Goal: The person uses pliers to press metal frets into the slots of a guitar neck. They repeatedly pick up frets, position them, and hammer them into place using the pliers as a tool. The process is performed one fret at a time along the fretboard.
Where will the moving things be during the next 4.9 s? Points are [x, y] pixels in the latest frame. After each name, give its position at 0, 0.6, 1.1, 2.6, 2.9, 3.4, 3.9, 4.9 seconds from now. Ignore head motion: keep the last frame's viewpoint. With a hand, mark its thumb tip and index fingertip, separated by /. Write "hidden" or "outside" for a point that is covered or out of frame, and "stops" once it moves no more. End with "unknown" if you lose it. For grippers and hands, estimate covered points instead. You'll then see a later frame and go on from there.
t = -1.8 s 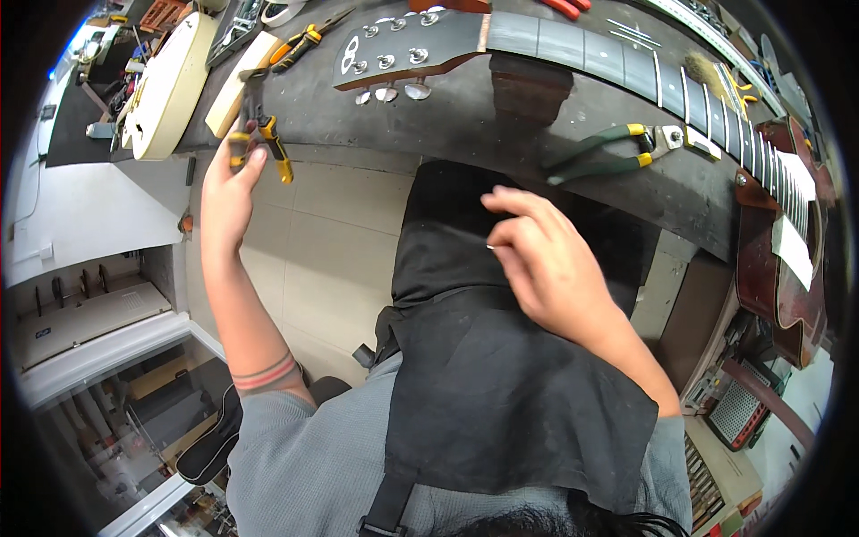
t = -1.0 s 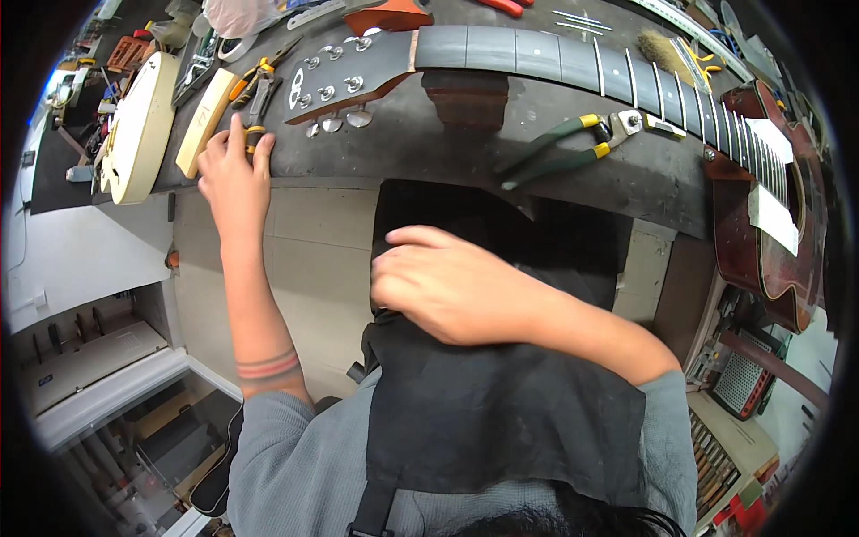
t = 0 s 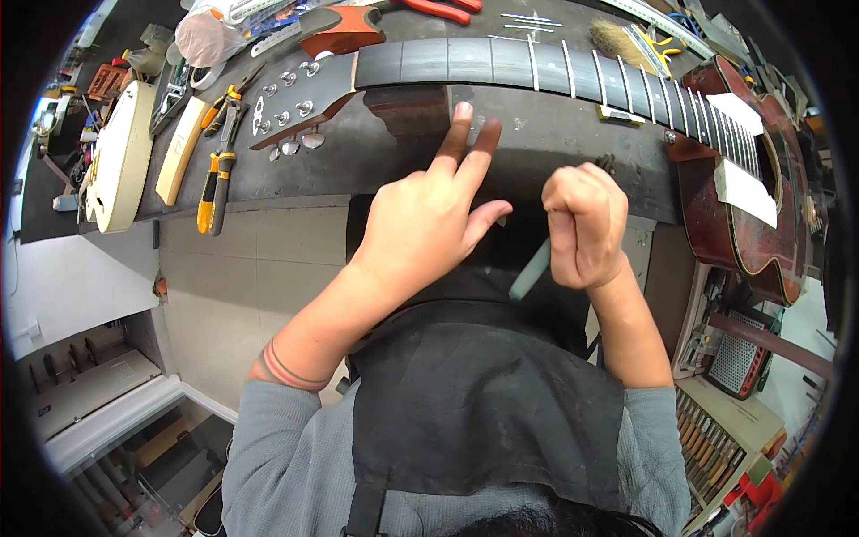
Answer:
green-handled fret nippers: [564, 235] [650, 336] [653, 342] [484, 241] [476, 253] [478, 246] [443, 306] [503, 263]
metal fret wire: hidden hidden hidden [596, 230] [573, 224] [567, 223] [575, 223] [567, 234]
left hand: [489, 214]/[491, 160] [564, 341]/[601, 306] [566, 260]/[566, 245] [504, 267]/[519, 259] [485, 312]/[526, 266] [480, 314]/[520, 260] [450, 371]/[437, 276] [474, 296]/[505, 234]
right hand: [550, 202]/[552, 198] [663, 352]/[675, 345] [668, 360]/[678, 350] [596, 240]/[596, 223] [572, 234]/[571, 217] [565, 235]/[563, 219] [575, 233]/[569, 217] [568, 243]/[571, 226]

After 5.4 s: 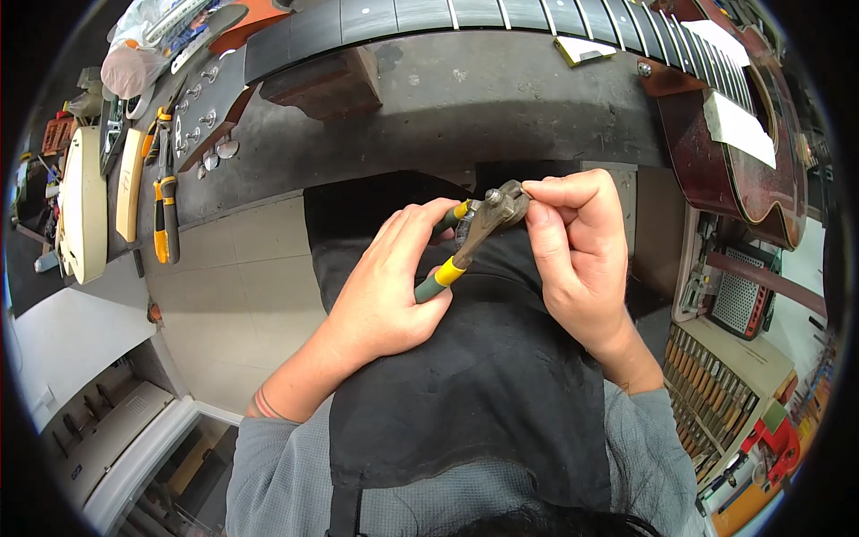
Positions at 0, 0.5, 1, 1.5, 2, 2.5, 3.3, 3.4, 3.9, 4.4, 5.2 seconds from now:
green-handled fret nippers: [464, 236] [464, 237] [437, 247] [438, 235] [423, 240] [424, 245] [458, 240] [459, 239] [462, 239] [426, 212] [461, 231]
metal fret wire: [529, 195] [524, 195] [534, 188] [535, 200] [525, 206] [523, 212] [531, 204] [527, 205] [522, 198] [530, 186] [522, 191]
left hand: [439, 278]/[459, 207] [450, 271]/[452, 223] [462, 289]/[477, 264] [450, 274]/[482, 221] [428, 318]/[478, 213] [431, 317]/[478, 218] [420, 283]/[451, 195] [422, 284]/[454, 199] [430, 280]/[457, 205] [441, 246]/[447, 215] [424, 279]/[462, 183]
right hand: [528, 210]/[528, 190] [523, 211]/[524, 192] [532, 203]/[536, 184] [535, 215]/[536, 192] [527, 223]/[527, 199] [527, 230]/[524, 202] [536, 220]/[536, 193] [532, 221]/[532, 198] [522, 213]/[524, 194] [531, 202]/[532, 182] [523, 206]/[523, 190]

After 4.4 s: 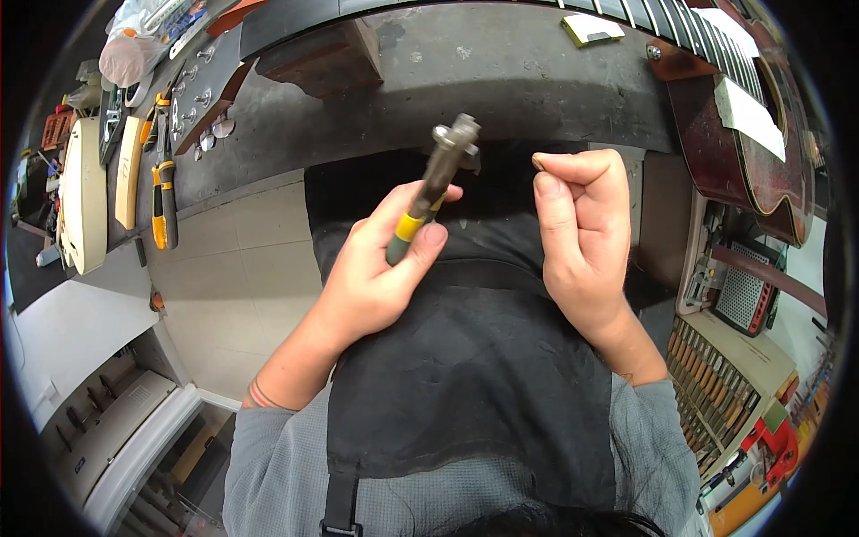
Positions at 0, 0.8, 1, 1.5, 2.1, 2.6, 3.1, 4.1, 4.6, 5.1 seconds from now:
green-handled fret nippers: [429, 192] [466, 212] [466, 212] [461, 224] [357, 148] [381, 144] [438, 129] [443, 161] [479, 216] [474, 222]
metal fret wire: [538, 165] [530, 169] [529, 169] [522, 170] [527, 178] [516, 189] [520, 178] [549, 89] outside outside
left hand: [445, 227]/[452, 195] [427, 261]/[467, 162] [424, 261]/[466, 157] [458, 250]/[468, 178] [436, 183]/[410, 119] [477, 189]/[445, 97] [520, 212]/[490, 117] [462, 210]/[455, 130] [444, 235]/[476, 168] unknown
right hand: [539, 182]/[540, 161] [531, 186]/[532, 169] [530, 186]/[530, 169] [529, 181]/[530, 165] [537, 194]/[540, 182] [530, 199]/[532, 190] [531, 184]/[520, 180] [510, 183]/[521, 15] [452, 39]/outside [442, 40]/outside

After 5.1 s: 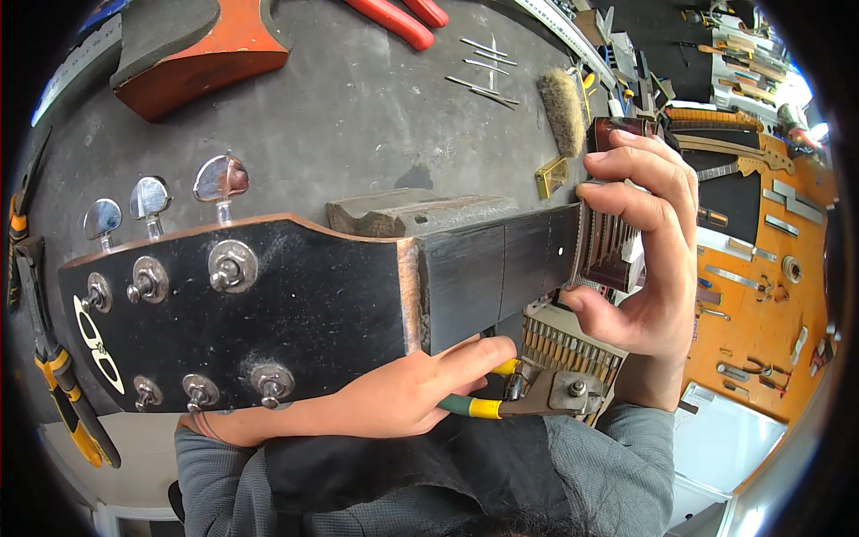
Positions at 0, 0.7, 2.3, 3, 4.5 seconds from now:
green-handled fret nippers: [518, 389] [516, 396] [477, 339] [487, 341] [462, 333]
metal fret wire: [578, 243] [576, 243] [559, 318] [554, 315] [555, 305]
right hand: [553, 294]/[591, 191] [556, 292]/[590, 193] [558, 327]/[561, 319] [550, 321]/[556, 315] [551, 312]/[555, 307]

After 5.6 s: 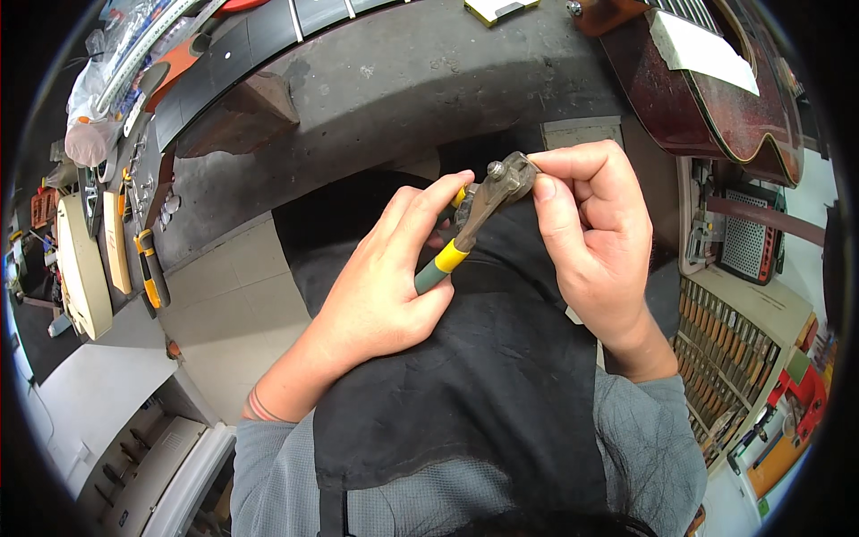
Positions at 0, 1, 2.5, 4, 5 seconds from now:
green-handled fret nippers: [470, 222] [412, 196] [218, 370] [265, 196] [379, 255]
metal fret wire: [534, 165] [532, 157] [335, 287] [412, 226] [403, 14]
left hand: [436, 278]/[467, 175] [431, 222]/[429, 201] [322, 299]/[251, 302] [365, 245]/[320, 187] [350, 245]/[376, 190]
right hand: [536, 180]/[532, 162] [539, 174]/[541, 162] [384, 251]/[363, 206] [405, 284]/[364, 190] [313, 82]/outside

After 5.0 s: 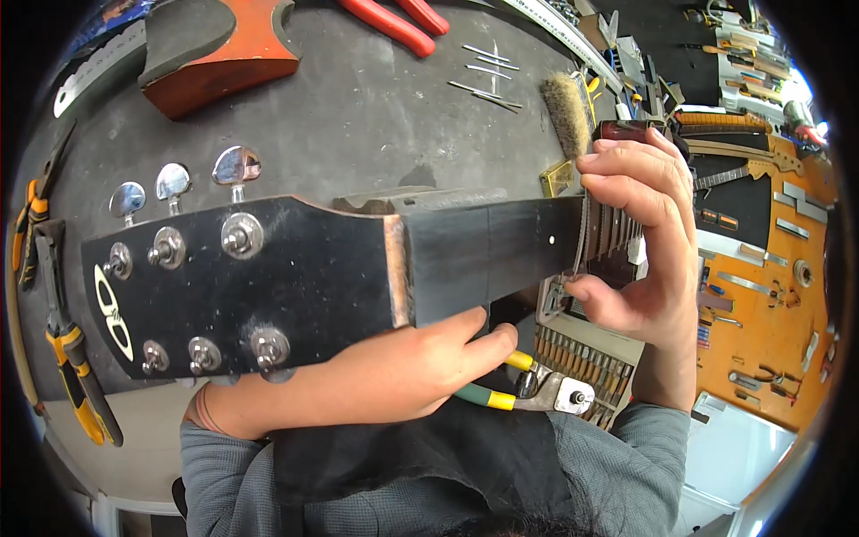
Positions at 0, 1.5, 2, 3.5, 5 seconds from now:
green-handled fret nippers: [523, 385] [527, 394] [525, 395] [410, 389] [466, 342]
metal fret wire: hidden hidden hidden [468, 46] [546, 316]
left hand: [445, 371]/[507, 339] [457, 369]/[500, 330] [449, 374]/[500, 340] [391, 411]/[411, 358] [439, 374]/[479, 307]
right hand: [559, 285]/[594, 176] [551, 289]/[582, 187] [567, 281]/[585, 241] [494, 74]/[492, 62] [547, 324]/[547, 315]

